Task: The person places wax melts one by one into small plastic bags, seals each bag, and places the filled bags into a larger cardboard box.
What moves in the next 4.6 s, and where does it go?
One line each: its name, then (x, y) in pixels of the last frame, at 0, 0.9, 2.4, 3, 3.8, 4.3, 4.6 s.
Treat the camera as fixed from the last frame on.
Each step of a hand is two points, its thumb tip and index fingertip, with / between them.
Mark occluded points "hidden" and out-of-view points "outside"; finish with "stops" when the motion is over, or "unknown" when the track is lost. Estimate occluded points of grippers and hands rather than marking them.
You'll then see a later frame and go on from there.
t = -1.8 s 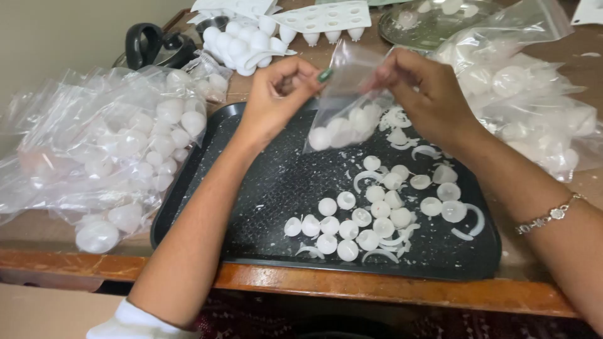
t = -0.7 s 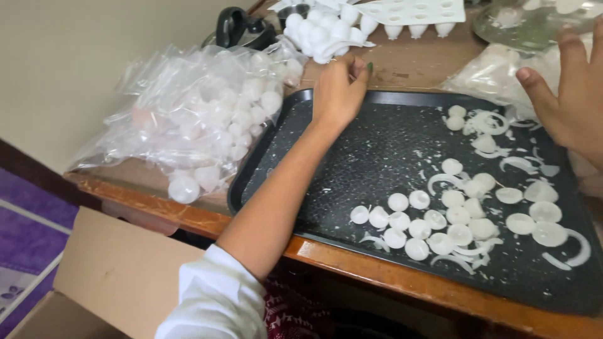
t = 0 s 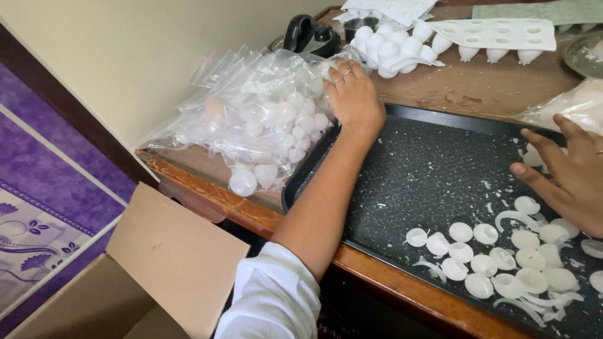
small clear zip bag of wax melts: (334, 66) (443, 123) (474, 160) (478, 140) (474, 138) (476, 137) (482, 144)
few small white wax melts: hidden hidden hidden hidden (512, 152) (485, 143) hidden
left hand: (366, 93)/(346, 58) (466, 101)/(474, 87) (502, 150)/(500, 145) (462, 121)/(470, 117) (496, 100)/(493, 100) (498, 94)/(501, 92) (523, 107)/(522, 89)
right hand: (516, 167)/(536, 130) (507, 161)/(534, 107) (519, 170)/(528, 141) (513, 164)/(520, 156) (511, 187)/(486, 167) (530, 138)/(524, 109) (540, 151)/(538, 137)

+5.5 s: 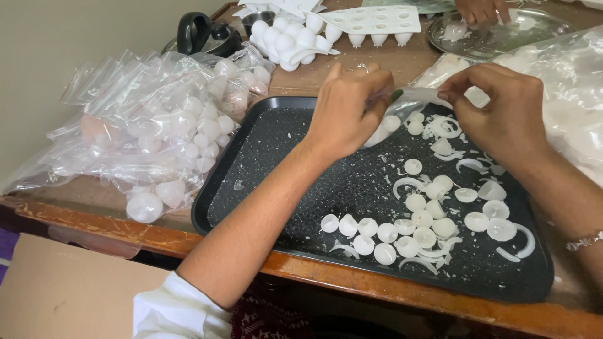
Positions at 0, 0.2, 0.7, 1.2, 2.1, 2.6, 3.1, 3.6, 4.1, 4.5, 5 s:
small clear zip bag of wax melts: (391, 118) (394, 121) (397, 127) (395, 130) (381, 127) (368, 71) (368, 87) stops
small clear zip bag of white and pink wax melts: hidden hidden hidden hidden hidden hidden hidden (248, 80) (260, 72) (335, 134) (297, 91)
left hand: (379, 98)/(386, 98) (386, 98)/(390, 96) (396, 111)/(398, 105) (405, 106)/(393, 107) (386, 99)/(374, 104) (360, 8)/(347, 13) (394, 83)/(382, 93) (252, 94)/(230, 58) (265, 86)/(257, 66) (313, 120)/(306, 100) (301, 74)/(301, 77)
right hand: (446, 90)/(448, 88) (439, 104)/(444, 88) (429, 111)/(436, 101) (422, 106)/(431, 106) (421, 114)/(433, 105) (465, 77)/(479, 55) (463, 70)/(475, 57) (422, 111)/(425, 98) (415, 116)/(415, 104) (398, 122)/(400, 109) (395, 113)/(402, 104)

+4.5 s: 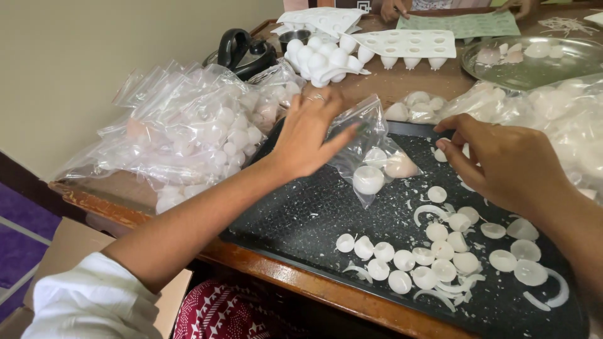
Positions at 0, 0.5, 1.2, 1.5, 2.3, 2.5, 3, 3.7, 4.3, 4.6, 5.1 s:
small clear zip bag of white and pink wax melts: (373, 153) (336, 105) (370, 178) (388, 176) (396, 171) (397, 177) (386, 162) (374, 157) (378, 159) (381, 166) (399, 172)
few small white wax melts: (364, 248) (364, 248) (364, 248) (364, 248) (364, 248) (364, 248) (364, 248) (364, 248) (388, 220) (439, 127) (434, 148)
left hand: (351, 136)/(345, 114) (342, 87)/(342, 91) (412, 165)/(397, 170) (405, 175)/(403, 168) (414, 177)/(411, 173) (429, 173)/(408, 176) (404, 135)/(398, 143) (383, 101)/(375, 113) (393, 111)/(386, 124) (412, 125)/(408, 138) (423, 130)/(412, 143)
right hand: (445, 147)/(448, 133) (443, 136)/(451, 127) (434, 164)/(433, 156) (439, 165)/(433, 158) (431, 162)/(427, 166) (432, 162)/(424, 160) (441, 157)/(435, 150) (379, 219)/(366, 212) (377, 243)/(359, 237) (444, 141)/(426, 137) (455, 144)/(441, 144)

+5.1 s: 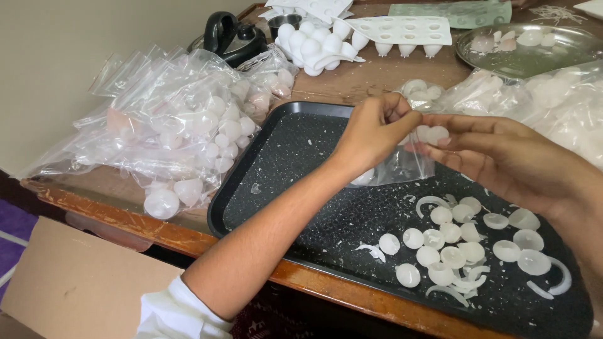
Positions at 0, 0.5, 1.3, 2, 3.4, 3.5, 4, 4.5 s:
small clear zip bag of white and pink wax melts: (394, 160) (388, 156) (399, 163) (414, 160) (423, 145) (424, 148) (420, 156) (419, 153)
few small white wax melts: (429, 136) (384, 154) hidden hidden hidden hidden hidden hidden
left hand: (418, 118)/(407, 130) (411, 100)/(405, 112) (431, 153)/(452, 124) (425, 153)/(433, 142) (406, 110)/(408, 96) (417, 124)/(417, 107) (414, 126)/(421, 121) (421, 117)/(425, 115)
right hand: (450, 131)/(435, 132) (442, 166)/(418, 151) (446, 144)/(450, 129) (449, 146)/(453, 138) (460, 116)/(467, 113) (457, 118)/(468, 117) (444, 133)/(455, 125) (457, 122)/(472, 123)

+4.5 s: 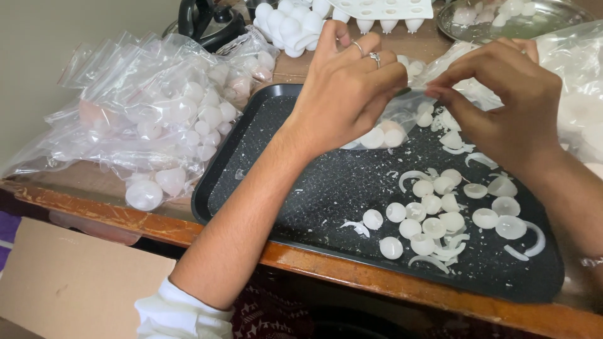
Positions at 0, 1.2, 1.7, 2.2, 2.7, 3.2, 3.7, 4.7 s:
small clear zip bag of white and pink wax melts: (388, 122) (379, 113) (380, 108) (366, 85) (356, 69) stops
small clear zip bag of wax melts: (256, 57) (256, 57) (256, 57) (256, 57) (256, 57) (249, 54) (265, 35) (299, 49)
left hand: (395, 87)/(398, 84) (387, 77)/(366, 72) (371, 70)/(349, 73) unknown
right hand: (432, 91)/(447, 90) (445, 83)/(456, 80) (456, 72)/(468, 70) (469, 46)/(485, 28) (444, 79)/(456, 44) (422, 113)/(425, 84) (427, 112)/(429, 85) (416, 111)/(409, 86)

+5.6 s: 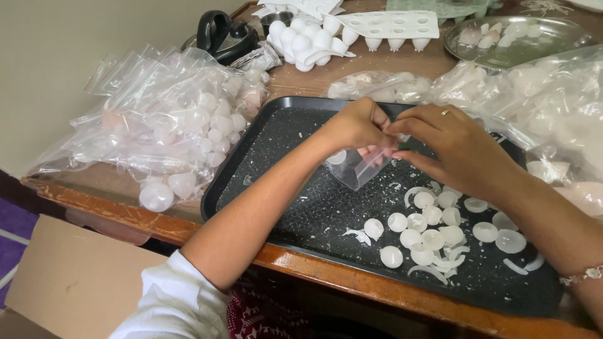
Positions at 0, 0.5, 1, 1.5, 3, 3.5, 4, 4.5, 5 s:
small clear zip bag of wax melts: (360, 162) (370, 162) (374, 164) (380, 171) (388, 142) (395, 145) (391, 145) (390, 145) (381, 152)
few small white wax melts: hidden hidden (427, 225) (427, 225) (427, 225) (427, 225) (432, 205) (414, 219) (442, 127)
left hand: (392, 144)/(391, 145) (390, 158)/(394, 154) (401, 160)/(395, 161) (409, 164)/(403, 166) (393, 114)/(399, 103) (392, 138)/(412, 127) (387, 132)/(411, 117) (388, 131)/(411, 114) (406, 146)/(430, 115)
right hand: (399, 162)/(395, 132) (412, 162)/(407, 143) (416, 171)/(413, 155) (423, 167)/(430, 158) (426, 162)/(420, 164) (455, 246)/(426, 218) (435, 224)/(419, 206) (413, 240)/(396, 232) (442, 138)/(434, 124)

